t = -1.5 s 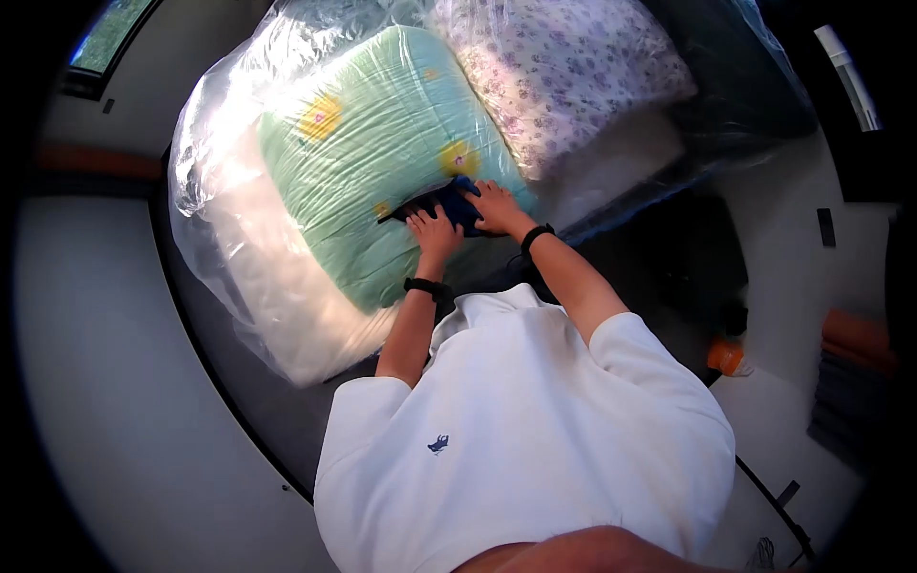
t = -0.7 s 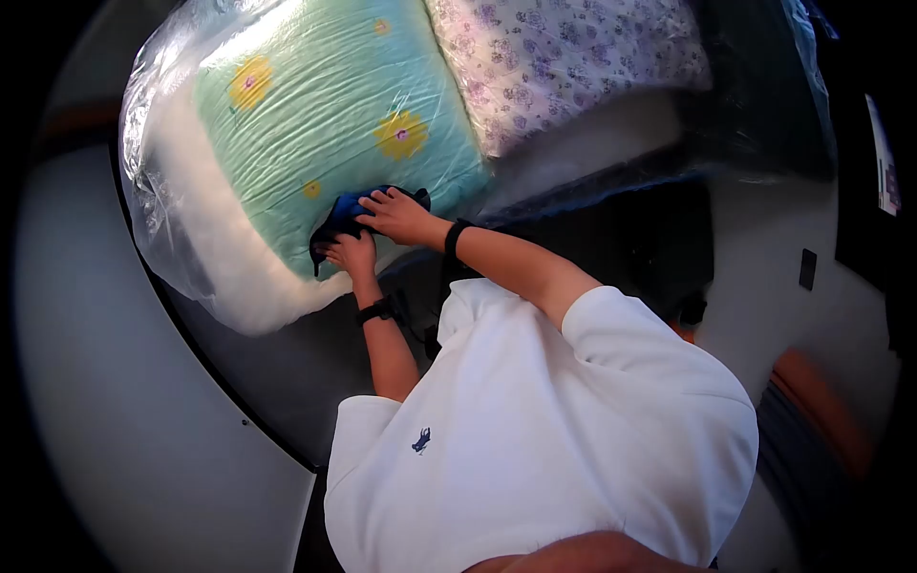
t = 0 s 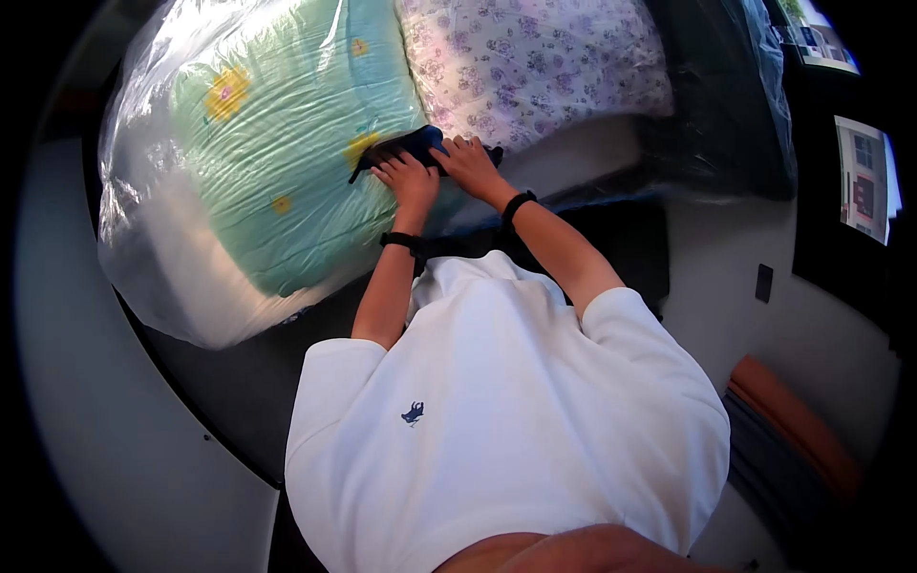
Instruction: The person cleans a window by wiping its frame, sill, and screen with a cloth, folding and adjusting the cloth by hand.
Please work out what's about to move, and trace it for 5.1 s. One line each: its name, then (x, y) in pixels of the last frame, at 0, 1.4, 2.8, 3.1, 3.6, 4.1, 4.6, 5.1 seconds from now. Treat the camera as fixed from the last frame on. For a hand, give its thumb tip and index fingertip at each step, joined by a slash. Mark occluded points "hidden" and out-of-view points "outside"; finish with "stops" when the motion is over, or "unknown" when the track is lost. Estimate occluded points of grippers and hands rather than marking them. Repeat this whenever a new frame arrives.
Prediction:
blue and grey cleaning cloth: (414, 146) (518, 101) (630, 96) (701, 106) (801, 175) (783, 125) (788, 176) (803, 186)
left hand: (431, 164)/(392, 141) (524, 124)/(492, 97) (616, 90)/(613, 75) (701, 101)/(703, 93) (794, 158)/(801, 152) (773, 135)/(780, 125) (779, 187)/(793, 179) (775, 114)/(781, 105)
right hand: (449, 161)/(435, 147) (555, 114)/(540, 101) (668, 92)/(669, 88) (696, 124)/(700, 107) (796, 183)/(808, 182) (775, 138)/(792, 136) (783, 196)/(797, 189) (802, 198)/(816, 195)

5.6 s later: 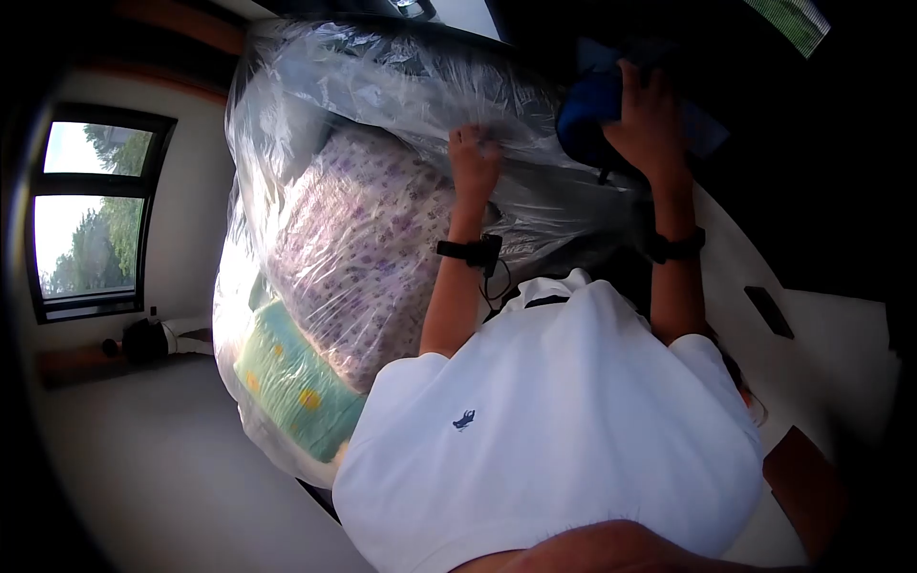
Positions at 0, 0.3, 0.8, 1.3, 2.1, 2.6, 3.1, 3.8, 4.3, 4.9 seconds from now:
blue and grey cleaning cloth: (595, 112) (596, 98) (612, 107) (667, 168) (601, 91) (526, 57) (483, 43) (473, 17) (466, 21) (440, 33)
clear plastic cover sheet: (365, 208) (371, 204) (371, 211) (364, 219) (323, 217) (327, 219) (339, 221) (315, 166) stops
left hand: (485, 138)/(476, 125) (482, 146)/(479, 139) (442, 151)/(425, 143) (472, 176)/(459, 167) (448, 105)/(436, 94) (435, 119)/(423, 103) (446, 162)/(439, 150) (446, 15)/(441, 13) (431, 3)/(439, 7) outside
right hand: (590, 101)/(610, 56) (606, 104)/(646, 75) (608, 93)/(633, 68) (681, 159)/(703, 147) (592, 97)/(594, 47) (516, 54)/(500, 10) (476, 37)/(471, 3) (457, 29)/(459, 1) (451, 23)/(452, 4) (441, 18)/outside

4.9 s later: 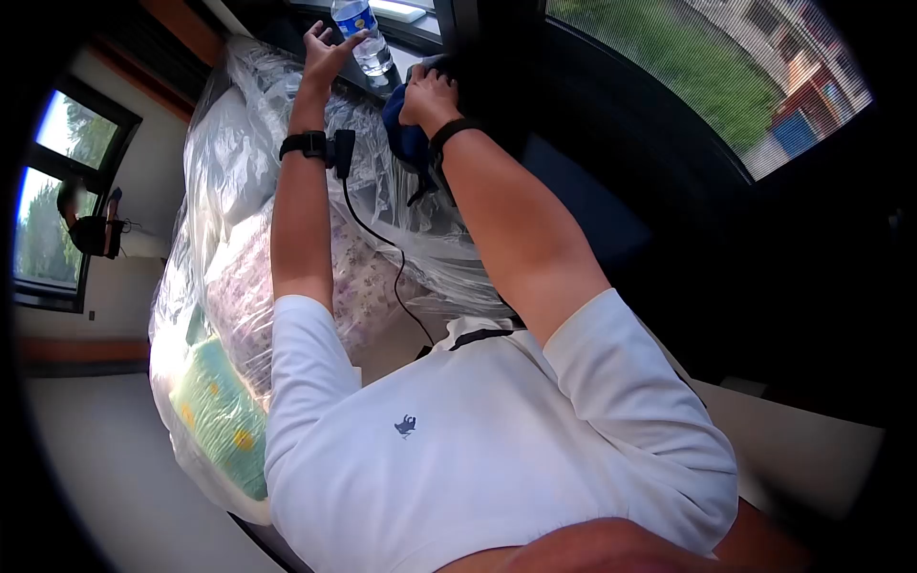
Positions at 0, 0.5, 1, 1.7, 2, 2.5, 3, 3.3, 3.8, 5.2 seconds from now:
blue and grey cleaning cloth: (405, 126) (383, 106) (408, 118) (459, 159) (631, 268) (669, 285) (624, 273) (619, 259) (638, 273) (710, 247)
left hand: (374, 33)/(323, 22) (384, 59)/(356, 50) (361, 63)/(325, 63) (468, 180)/(480, 134) (619, 303)/(647, 273) (645, 302)/(668, 286) (334, 125)/(349, 85) (230, 179)/(259, 123) (297, 244)/(321, 185) (683, 283)/(705, 265)
right hand: (410, 111)/(422, 74) (376, 107)/(391, 66) (392, 111)/(411, 80) (465, 147)/(483, 118) (630, 286)/(659, 266) (666, 277)/(699, 262) (651, 239)/(675, 230) (649, 232)/(669, 222) (673, 251)/(690, 249) (735, 255)/(758, 264)

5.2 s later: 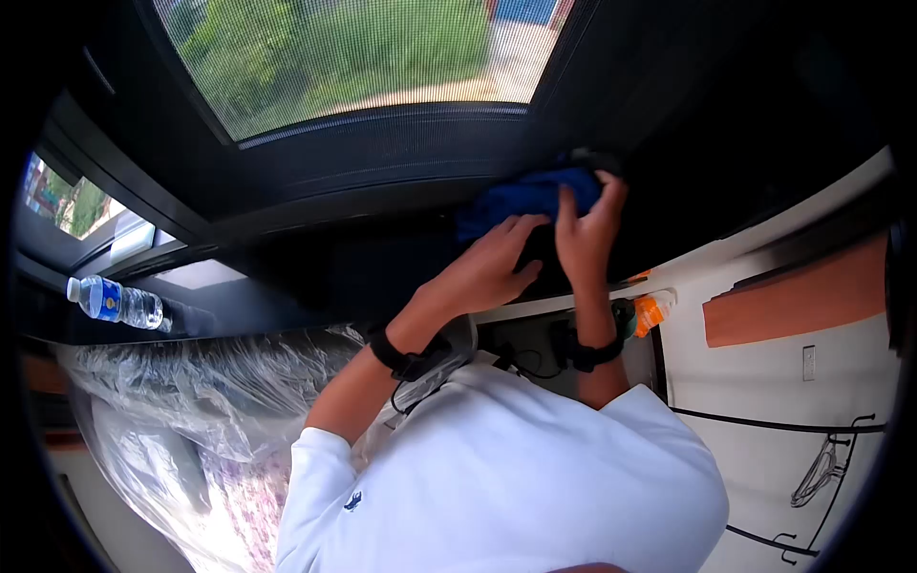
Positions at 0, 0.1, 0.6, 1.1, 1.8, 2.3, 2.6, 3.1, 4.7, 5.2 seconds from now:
blue and grey cleaning cloth: (533, 198) (582, 161) (582, 125) (599, 118) (642, 114) (689, 82) (674, 80) (631, 94) (257, 218) (238, 236)
left hand: (538, 255)/(543, 219) (577, 224)/(580, 179) (607, 173)/(612, 129) (623, 174)/(629, 132) (645, 156)/(656, 91) (704, 81)/(715, 27) (694, 85)/(736, 56) (610, 113)/(636, 82) (222, 203)/(220, 189) (183, 200)/(196, 195)
right hand: (561, 183)/(588, 167) (601, 161)/(632, 147) (608, 182)/(612, 174) (591, 197)/(619, 170) (554, 225)/(572, 180) (597, 221)/(651, 188) (583, 206)/(631, 167) (537, 206)/(574, 155) (352, 303)/(346, 261) (352, 316)/(338, 276)

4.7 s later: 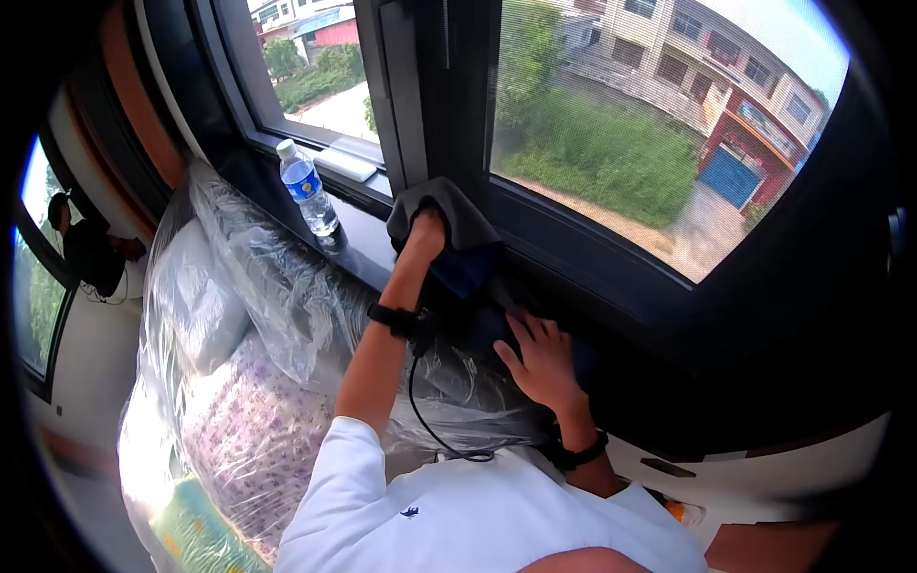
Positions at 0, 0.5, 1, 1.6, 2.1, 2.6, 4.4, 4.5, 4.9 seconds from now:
blue and grey cleaning cloth: (450, 232) (441, 235) (455, 256) (413, 289) (497, 341) (456, 327) hidden (488, 441) (404, 547)
dark-framed window sash with mesh screen: (659, 122) (659, 122) (659, 122) (659, 122) (659, 122) (659, 122) hidden (628, 410) (491, 534)
left hand: (433, 200)/(437, 189) (423, 177)/(428, 181) (468, 215)/(461, 209) (429, 253)/(397, 247) (492, 337)/(499, 312) (366, 144)/(364, 138) unknown
right hand: (499, 344)/(514, 314) (493, 352)/(502, 319) (498, 352)/(514, 357) (492, 387)/(491, 352) (488, 390)/(499, 328) (500, 362)/(507, 333) unknown

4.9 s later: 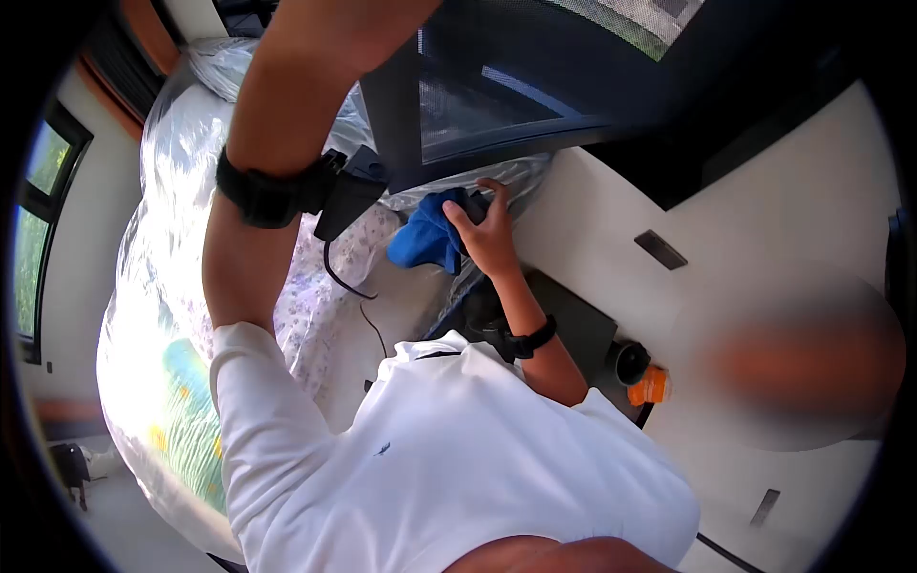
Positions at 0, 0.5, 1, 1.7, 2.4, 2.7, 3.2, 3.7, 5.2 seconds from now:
blue and grey cleaning cloth: (434, 232) (494, 336) (581, 432) (527, 360) (678, 122) (672, 138) (676, 119) (648, 299) (756, 180)
dark-framed window sash with mesh screen: (545, 64) (586, 144) (765, 227) (805, 260) (827, 285) (807, 304) (793, 324) (771, 312) (803, 297)
left hand: outside (739, 290)/(806, 226) (561, 461)/(557, 421) (521, 315)/(522, 313) (700, 133)/(682, 110) (699, 186)/(689, 179) (695, 139)/(695, 120) (647, 333)/(664, 315) (791, 180)/(806, 158)
right hand: (450, 199)/(473, 182) (531, 291)/(489, 296) (616, 406)/(615, 367) (636, 401)/(628, 374) (680, 388)/(711, 406) (676, 392)/(713, 404) (669, 394)/(711, 414) (672, 392)/(706, 405) (669, 386)/(709, 400)

